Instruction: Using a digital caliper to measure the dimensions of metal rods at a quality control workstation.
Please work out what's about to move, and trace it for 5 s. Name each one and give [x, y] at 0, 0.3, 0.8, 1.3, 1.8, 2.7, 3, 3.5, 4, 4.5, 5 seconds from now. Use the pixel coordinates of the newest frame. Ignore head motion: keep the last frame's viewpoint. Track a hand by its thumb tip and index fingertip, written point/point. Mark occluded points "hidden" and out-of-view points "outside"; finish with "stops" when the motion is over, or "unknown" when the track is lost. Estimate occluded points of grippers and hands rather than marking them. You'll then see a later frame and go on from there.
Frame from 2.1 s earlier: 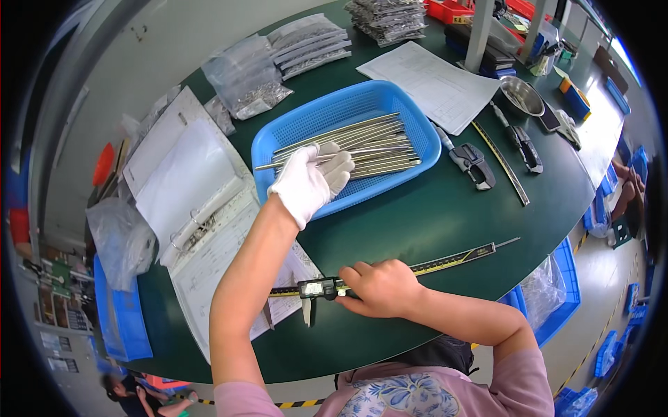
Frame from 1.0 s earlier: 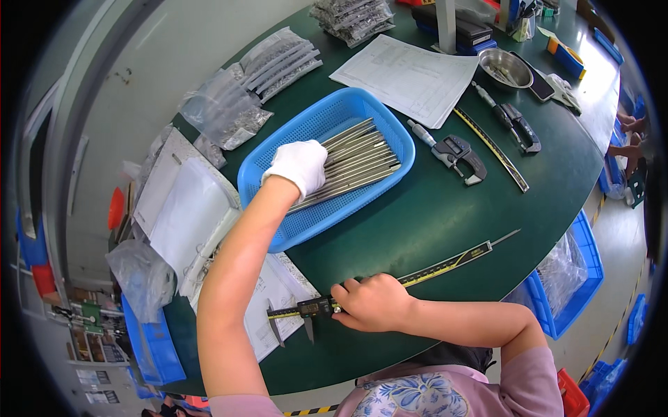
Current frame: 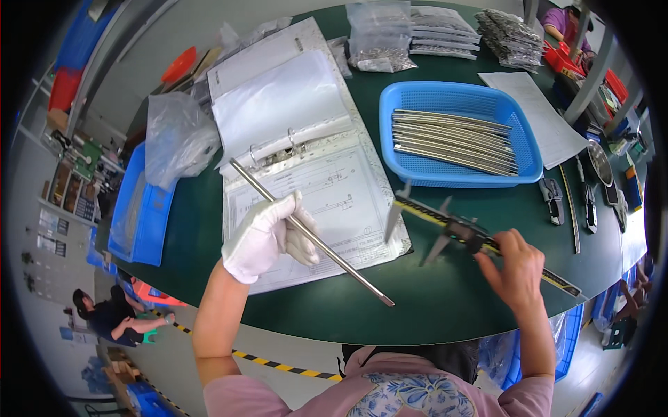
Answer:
digital caliper: [488, 242] [513, 231] [469, 239] [469, 241] [463, 242] [455, 240] [452, 241] [452, 235] [452, 244] [454, 240] [461, 267]
steel rod: [311, 236] [357, 244] [361, 255] [360, 259] [368, 261] [371, 259] [371, 259] [367, 259] [364, 271] [369, 270] [370, 262]
left hand: [291, 194]/[312, 224] [331, 209]/[365, 243] [351, 231]/[381, 254] [344, 225]/[371, 253] [344, 225]/[374, 254] [337, 227]/[371, 253] [336, 224]/[370, 253] [343, 253]/[374, 260] [359, 284]/[382, 273] [372, 260]/[397, 269] [374, 245]/[404, 264]
right hand: [480, 256]/[497, 243] [518, 255]/[535, 235] [476, 259]/[491, 225] [476, 261]/[493, 229] [472, 260]/[488, 229] [467, 260]/[483, 228] [462, 259]/[486, 235] [453, 260]/[480, 243] [444, 264]/[470, 247] [455, 267]/[470, 238] [473, 279]/[499, 258]

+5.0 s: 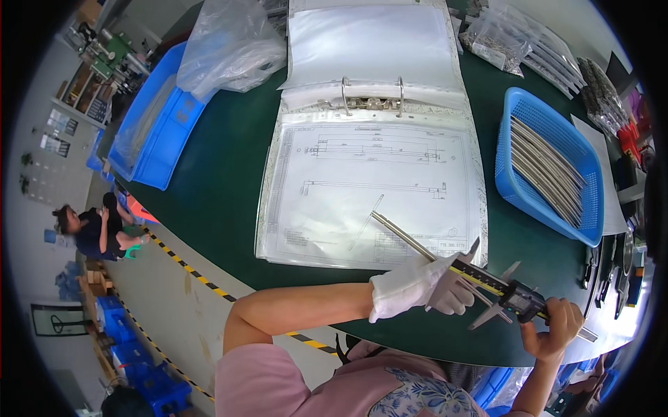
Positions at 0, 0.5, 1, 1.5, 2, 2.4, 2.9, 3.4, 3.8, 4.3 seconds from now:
digital caliper: [517, 298] [509, 295] [502, 300] [497, 295] [549, 302] [554, 304] [546, 279] [522, 293] [506, 297] [486, 301]
steel rod: [440, 264] [430, 261] [430, 269] [430, 269] [442, 276] [452, 269] [465, 272] [455, 265] [460, 261] [450, 243]
left hand: [457, 250]/[470, 277] [444, 257]/[459, 277] [439, 260]/[458, 278] [438, 252]/[458, 272] [465, 274]/[471, 289] [437, 220]/[462, 270] [448, 224]/[467, 271] [440, 225]/[462, 267] [417, 207]/[442, 252] [386, 179]/[411, 216]
right hand: [525, 315]/[549, 304] [506, 309]/[530, 283] [489, 303]/[508, 278] [479, 299]/[499, 271] [512, 316]/[554, 281] [512, 320]/[554, 289] [515, 295]/[547, 249] [495, 303]/[511, 257] [508, 315]/[530, 292] [533, 352]/[551, 337]

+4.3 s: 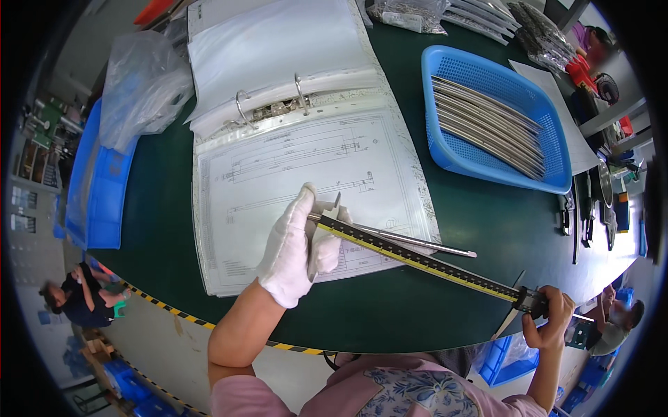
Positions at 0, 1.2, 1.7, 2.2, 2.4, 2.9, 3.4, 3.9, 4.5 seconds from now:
digital caliper: [459, 276] [460, 183] [443, 193] [441, 197] [438, 199] [439, 208] [439, 193] [449, 188] [434, 188]
steel rod: [392, 236] [374, 238] [372, 236] [370, 237] [373, 239] [368, 239] [358, 237] [366, 230] [368, 226]
left hand: [304, 187]/[341, 218] [320, 196]/[329, 197] [315, 194]/[325, 191] [310, 193]/[322, 191] [310, 193]/[319, 193] [299, 195]/[314, 188] [285, 192]/[297, 184] [278, 178]/[305, 176] [276, 172]/[309, 172]
right hand: [526, 316]/[542, 296] [527, 285]/[542, 271] [517, 287]/[530, 272] [518, 290]/[530, 275] [518, 292]/[530, 277] [514, 291]/[530, 276] [515, 290]/[535, 276] [517, 281]/[535, 271] [508, 278]/[524, 269]

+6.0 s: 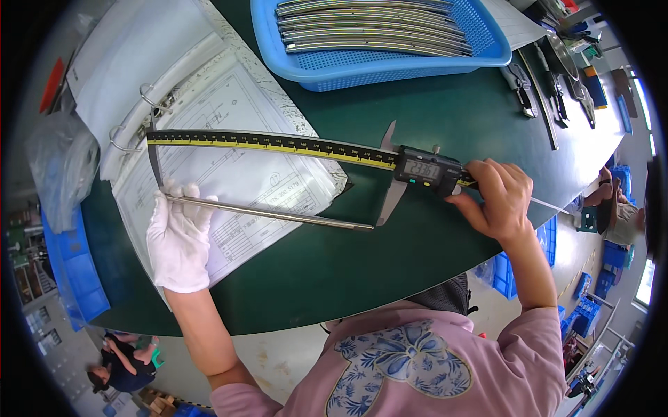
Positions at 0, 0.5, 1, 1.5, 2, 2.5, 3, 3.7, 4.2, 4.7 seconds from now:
digital caliper: [334, 150] [333, 151] [337, 153] [337, 153] [334, 155] [329, 151] [324, 139] [327, 117] [326, 128] [332, 137]
left hand: [154, 197]/[168, 185] [154, 197]/[168, 185] [155, 199]/[168, 185] [154, 198]/[166, 186] [155, 198]/[167, 185] [156, 198]/[170, 189] [165, 191]/[180, 182] [168, 185]/[185, 174] [168, 185]/[184, 178] [159, 191]/[172, 186]
right hand: [446, 197]/[472, 174] [440, 199]/[474, 182] [439, 196]/[474, 179] [445, 197]/[473, 177] [440, 200]/[474, 181] [439, 195]/[468, 166] [444, 183]/[457, 164] [456, 189]/[463, 171] [454, 192]/[464, 171] [458, 189]/[456, 132]

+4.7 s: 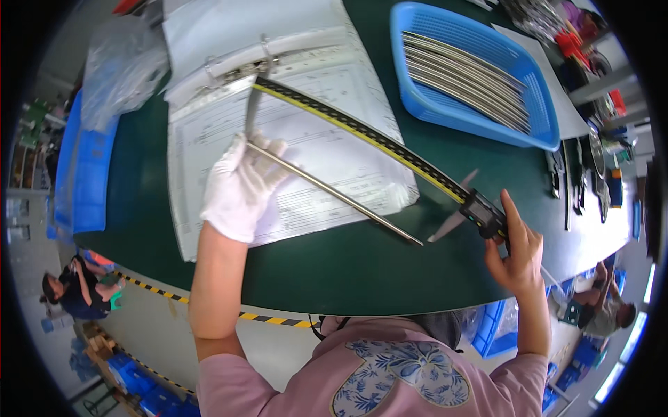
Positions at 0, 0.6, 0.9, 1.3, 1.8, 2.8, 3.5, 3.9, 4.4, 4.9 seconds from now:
digital caliper: [409, 160] [405, 167] [403, 167] [403, 168] [404, 170] [410, 175] [414, 175] [416, 175] [422, 173] [434, 168]
steel rod: [335, 193] [330, 199] [328, 199] [327, 199] [326, 200] [323, 202] [321, 201] [322, 201] [357, 206] [362, 211]
right hand: [491, 236]/[506, 191] [481, 241]/[500, 202] [478, 242]/[495, 209] [482, 242]/[496, 207] [478, 242]/[496, 220] [474, 241]/[493, 223] unknown

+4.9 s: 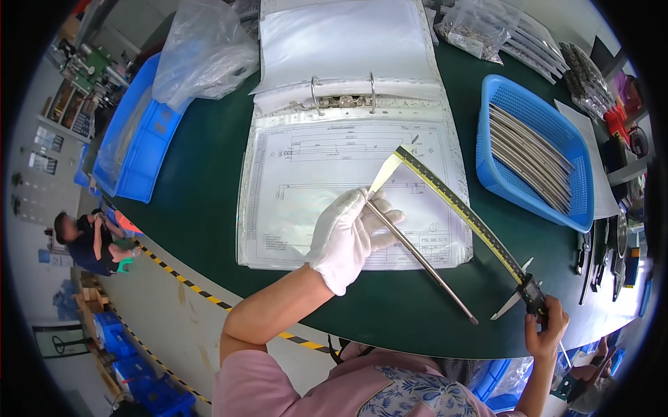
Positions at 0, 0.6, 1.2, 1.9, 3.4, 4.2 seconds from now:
digital caliper: [480, 229] [470, 197] [463, 201] [464, 211] [482, 241] [478, 208]
steel rod: [422, 259] [418, 252] [412, 248] [353, 159] hidden hidden
left hand: [358, 190]/[377, 195] [350, 189]/[367, 190] [357, 196]/[370, 188] [223, 138]/[235, 128] [550, 175]/[548, 171] [286, 83]/[300, 77]
right hand: [531, 315]/[543, 303] [519, 289]/[531, 277] [509, 281]/[522, 271] [500, 273]/[515, 261] [482, 270]/[496, 265] [506, 274]/[522, 259]

